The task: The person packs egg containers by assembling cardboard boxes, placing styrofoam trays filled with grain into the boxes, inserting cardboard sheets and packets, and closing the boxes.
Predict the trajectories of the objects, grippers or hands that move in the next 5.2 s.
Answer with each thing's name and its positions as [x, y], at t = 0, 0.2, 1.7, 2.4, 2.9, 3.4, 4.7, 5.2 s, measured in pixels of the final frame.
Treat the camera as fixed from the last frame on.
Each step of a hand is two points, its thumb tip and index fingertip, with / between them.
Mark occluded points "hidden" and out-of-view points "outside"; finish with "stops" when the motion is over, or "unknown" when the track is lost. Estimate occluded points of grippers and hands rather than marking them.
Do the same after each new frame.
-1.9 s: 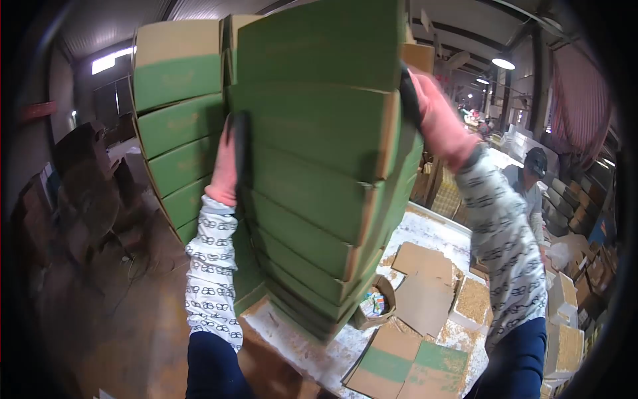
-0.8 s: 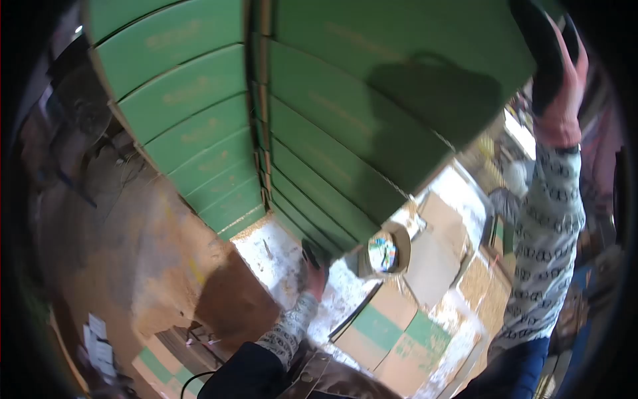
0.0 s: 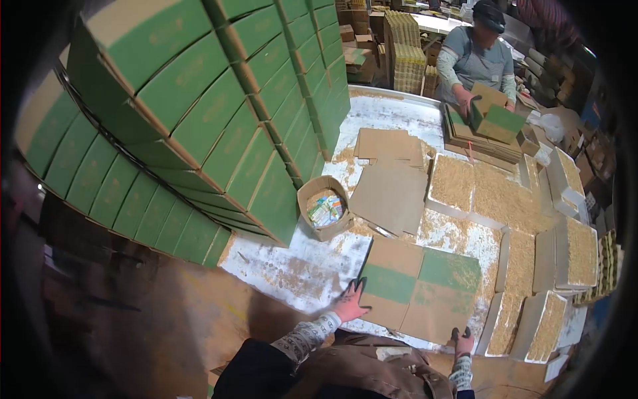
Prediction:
green and brown cardboard box: [419, 289] [432, 287] [451, 296] [421, 289] [422, 289] [431, 297] stops
white foam tray of grain: [576, 254] [576, 254] [576, 254] [541, 324] [530, 321] [441, 288] [426, 300] [426, 300]
brown cardboard sheet: hidden hidden hidden hidden hidden [395, 195] [467, 206] [470, 250]
small colorful packet: hidden hidden hidden hidden hidden hidden [314, 249] [431, 283]
left hand: [370, 307]/[362, 279] [385, 312]/[387, 282] [408, 289]/[412, 274] [394, 256]/[391, 247] [397, 258]/[394, 248] [396, 265]/[393, 254] [309, 248]/[306, 241] [409, 301]/[421, 291]
right hand: [457, 330]/[459, 326] [472, 328]/[477, 329] [472, 307]/[487, 295] [540, 346]/[540, 353] [525, 353]/[530, 346] [469, 305]/[485, 277] [479, 220]/[488, 199] [483, 294]/[484, 277]

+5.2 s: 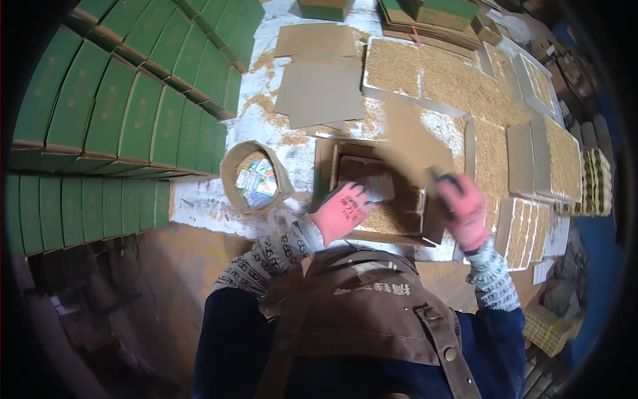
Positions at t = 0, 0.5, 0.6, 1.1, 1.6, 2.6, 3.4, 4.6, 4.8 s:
green and brown cardboard box: [384, 198] [389, 196] [390, 194] [398, 171] [450, 134] [271, 66] [276, 78] stops
green and brown cardboard box: [327, 160] [327, 160] [327, 160] [327, 160] [327, 160] [327, 160] [399, 193] [400, 203] [412, 197]
pile of cardboard sheets: [321, 93] [321, 93] [321, 93] [321, 93] [327, 94] [412, 89] stops
brown cardboard sheet: [417, 145] [391, 194] [391, 194] hidden hidden hidden hidden hidden hidden
left hand: [354, 212]/[367, 198] [343, 206]/[336, 181] [351, 207]/[353, 185] [341, 156]/[345, 154] [299, 79]/[279, 74] [324, 110]/[315, 103] [330, 251]/[334, 207] [375, 186]/[368, 165] [346, 182]/[357, 162]
right hand: [445, 202]/[442, 181] [452, 201]/[454, 179] [452, 192]/[457, 173] [433, 189]/[428, 184] [436, 169]/[433, 168] [299, 67]/[298, 66] [487, 227]/[492, 225] [430, 200]/[454, 188] [440, 232]/[462, 215]

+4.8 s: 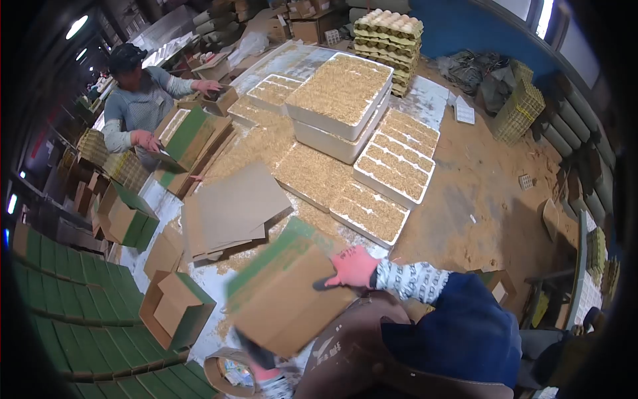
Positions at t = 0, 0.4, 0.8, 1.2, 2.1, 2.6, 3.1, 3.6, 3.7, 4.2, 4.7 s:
green and brown cardboard box: [289, 291] [287, 303] [286, 303] [310, 313] [310, 313] [310, 313] [296, 300] [295, 296] [294, 295] [290, 297] [238, 281]
white foam tray of grain: [395, 168] [394, 170] [384, 190] [282, 298] [289, 300] [289, 300] [289, 300] [289, 300] hidden hidden hidden
brown cardboard sheet: hidden hidden hidden hidden [264, 195] [264, 197] [234, 222] [224, 272] [272, 308] [281, 306] hidden
small colorful packet: hidden hidden hidden hidden [231, 370] [221, 369] [284, 308] [284, 308] hidden hidden hidden
left hand: [247, 337]/[241, 318] [251, 327]/[238, 319] [249, 326]/[238, 319] [245, 324]/[243, 317] [234, 372]/[221, 372] [224, 366]/[212, 369] [263, 333]/[239, 331] [260, 338]/[250, 329] [258, 338]/[249, 330] [280, 329]/[262, 316] [212, 338]/[215, 326]
right hand: [324, 286]/[327, 251] [418, 181]/[437, 175] [407, 200]/[409, 190] [304, 288]/[294, 260] [290, 206]/[300, 178] [271, 209]/[281, 183] [254, 238]/[258, 201] [270, 265]/[261, 265] [307, 297]/[302, 297] [307, 267]/[300, 251] [263, 254]/[259, 252]

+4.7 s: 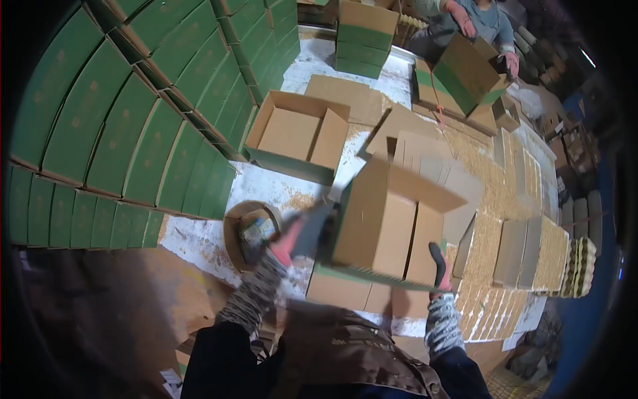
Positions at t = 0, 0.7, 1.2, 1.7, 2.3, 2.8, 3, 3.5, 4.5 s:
green and brown cardboard box: [389, 224] [294, 118] stops
green and brown cardboard box: [364, 291] [379, 271] [396, 286] [388, 283] [414, 317] [394, 313] [401, 309] [406, 290] [387, 286]
white foam tray of grain: [478, 311] [478, 311] [478, 311] [478, 311] [478, 311] [478, 311] [478, 311] [478, 311] [419, 294]
left hand: [310, 215]/[319, 209] [331, 270]/[323, 245] [330, 296]/[329, 271] [327, 310]/[325, 282] [353, 340]/[363, 315] [365, 326]/[367, 289] [365, 297]/[348, 258] [301, 250]/[339, 244] [361, 265]/[363, 248]
right hand: [431, 248]/[425, 237] [381, 171]/[384, 165] [427, 317]/[423, 319] [421, 298]/[435, 300] [465, 286]/[470, 275] [398, 312]/[384, 311] [467, 274]/[473, 253] [428, 335]/[435, 323] [455, 341]/[459, 321]

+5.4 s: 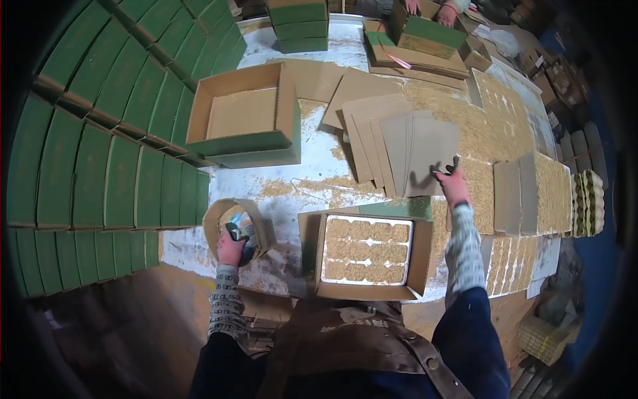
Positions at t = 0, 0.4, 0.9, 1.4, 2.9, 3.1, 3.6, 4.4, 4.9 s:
green and brown cardboard box: [371, 256] [371, 256] [371, 256] [368, 264] [227, 91] stops
green and brown cardboard box: [349, 211] [349, 211] [349, 211] [349, 211] [349, 211] [357, 235] [369, 239] [390, 245] [370, 246]
brown cardboard sheet: [435, 155] [419, 151] [427, 187] [356, 263] hidden hidden hidden hidden hidden
small colorful packet: [239, 229] [226, 240] [334, 245] hidden hidden hidden hidden hidden hidden
left hand: [245, 239]/[227, 224] [223, 239]/[211, 237] [313, 259]/[315, 251] [322, 269]/[307, 248] [203, 170]/[193, 166] [331, 256]/[329, 232] [373, 309]/[388, 285] [340, 299]/[343, 267] [334, 268]/[314, 227]
right hand: [433, 169]/[452, 156] [432, 165]/[442, 155] [448, 241]/[451, 224] [416, 276]/[417, 256] [282, 88]/[298, 77] [265, 352]/[223, 398] unknown

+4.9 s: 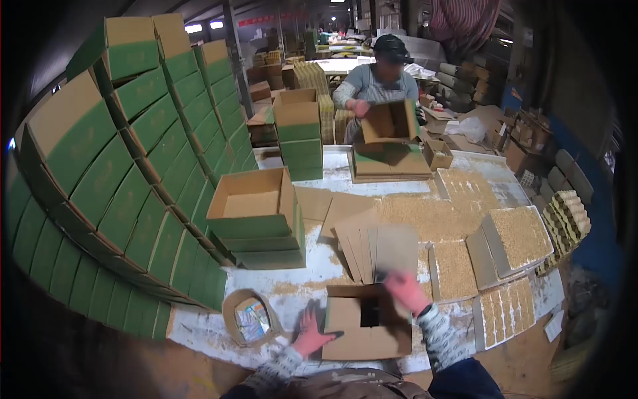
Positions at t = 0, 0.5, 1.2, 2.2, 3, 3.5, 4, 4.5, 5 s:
green and brown cardboard box: [366, 322] [375, 335] [355, 326] [364, 325] [364, 325] [362, 324] [364, 325] [353, 176] [270, 184]
white foam tray of grain: [453, 269] [453, 269] [454, 264] [352, 323] [359, 319] [359, 319] hidden hidden hidden
brown cardboard sheet: hidden hidden [396, 255] [396, 255] [403, 251] [356, 325] [365, 323] hidden hidden
left hand: [336, 336]/[318, 305] [324, 325]/[330, 314] [320, 315]/[313, 301] [320, 313]/[319, 311] [246, 297]/[238, 291] [322, 323]/[309, 308] [329, 333]/[315, 308] [204, 243]/[202, 236] [227, 238]/[218, 231]
right hand: [386, 285]/[381, 275] [412, 342]/[422, 338] [453, 276]/[465, 289] [386, 334]/[394, 315] [415, 264]/[426, 257] [379, 345]/[376, 341] [388, 314]/[392, 307] [394, 192]/[382, 189] [303, 186]/[303, 182]

